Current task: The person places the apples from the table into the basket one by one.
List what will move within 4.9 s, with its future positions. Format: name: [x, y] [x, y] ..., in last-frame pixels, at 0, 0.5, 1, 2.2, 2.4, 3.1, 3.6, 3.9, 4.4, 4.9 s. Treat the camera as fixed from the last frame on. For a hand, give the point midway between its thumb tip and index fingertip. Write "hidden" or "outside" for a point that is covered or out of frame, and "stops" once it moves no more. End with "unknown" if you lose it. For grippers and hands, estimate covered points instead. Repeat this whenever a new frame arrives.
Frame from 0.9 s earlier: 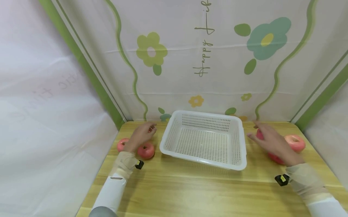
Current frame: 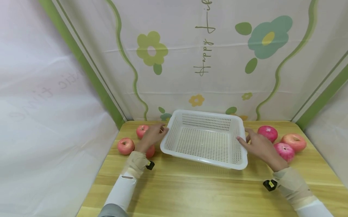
white plastic basket: [204, 140] [205, 140] [205, 140] [207, 146] [207, 146] [208, 148] stops
left hand: [167, 128] [171, 128] [170, 128] [169, 138] [169, 139] [170, 141] stops
right hand: [242, 134] [240, 136] [240, 135] [243, 138] [243, 138] [244, 141] [244, 141] [243, 142] [246, 138] [251, 129]

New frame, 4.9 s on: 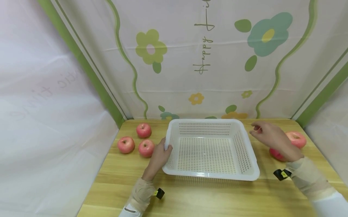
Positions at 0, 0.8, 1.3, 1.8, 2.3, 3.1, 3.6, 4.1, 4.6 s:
right hand: [252, 129] [263, 123] [264, 125] stops

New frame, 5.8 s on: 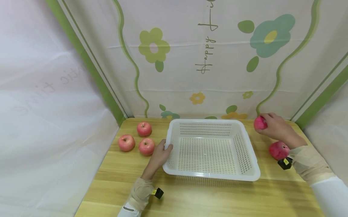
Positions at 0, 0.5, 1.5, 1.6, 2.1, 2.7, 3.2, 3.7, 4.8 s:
magenta apple: [262, 125] [260, 124] [250, 120] [249, 120] [244, 120] [239, 120] [236, 121] [231, 121] [221, 123]
right hand: [261, 123] [259, 121] [248, 119] [247, 119] [243, 119] [238, 119] [235, 120] [229, 120] [219, 122]

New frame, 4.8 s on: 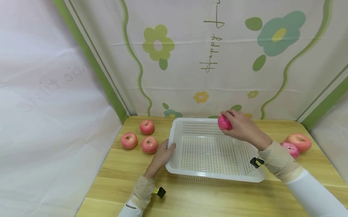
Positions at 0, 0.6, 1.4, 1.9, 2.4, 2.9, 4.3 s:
magenta apple: [226, 123] [220, 125] [210, 127] [206, 128] [202, 129] [199, 130] [191, 133]
right hand: [223, 122] [217, 125] [208, 127] [203, 128] [199, 129] [196, 130] [188, 134]

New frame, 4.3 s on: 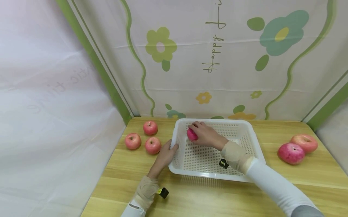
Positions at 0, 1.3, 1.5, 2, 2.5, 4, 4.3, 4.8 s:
right hand: [190, 135] [186, 139] [186, 139] [187, 139] [187, 139] [196, 138] [201, 136] [211, 135]

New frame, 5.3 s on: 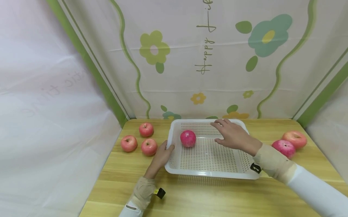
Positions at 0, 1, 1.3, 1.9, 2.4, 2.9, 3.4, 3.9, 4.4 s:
right hand: [215, 133] [235, 132] [241, 131] [258, 132] [271, 134] [278, 138] [280, 142] [279, 145] [280, 148]

